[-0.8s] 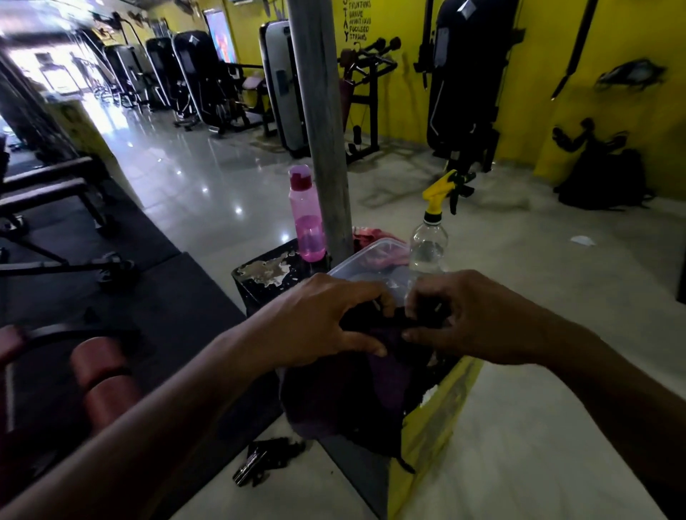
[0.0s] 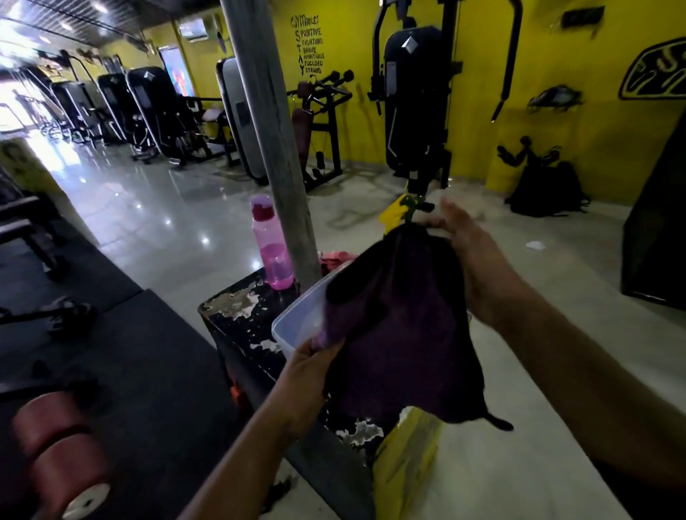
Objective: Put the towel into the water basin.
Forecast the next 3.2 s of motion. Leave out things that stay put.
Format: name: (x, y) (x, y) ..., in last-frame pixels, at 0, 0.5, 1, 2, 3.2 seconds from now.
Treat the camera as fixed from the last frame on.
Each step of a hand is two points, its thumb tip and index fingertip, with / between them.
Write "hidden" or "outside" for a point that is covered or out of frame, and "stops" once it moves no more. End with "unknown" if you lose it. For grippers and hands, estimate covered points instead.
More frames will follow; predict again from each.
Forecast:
dark purple towel: (407, 330) (348, 312) (341, 276) (337, 314) (347, 342)
left hand: (353, 341)/(365, 337) (320, 349)/(319, 304) (276, 267)/(295, 249) (308, 306)/(311, 284) (337, 356)/(322, 341)
right hand: (421, 215)/(403, 233) (390, 342)/(402, 258) (393, 236)/(377, 229) (355, 278)/(340, 278) (353, 335)/(320, 315)

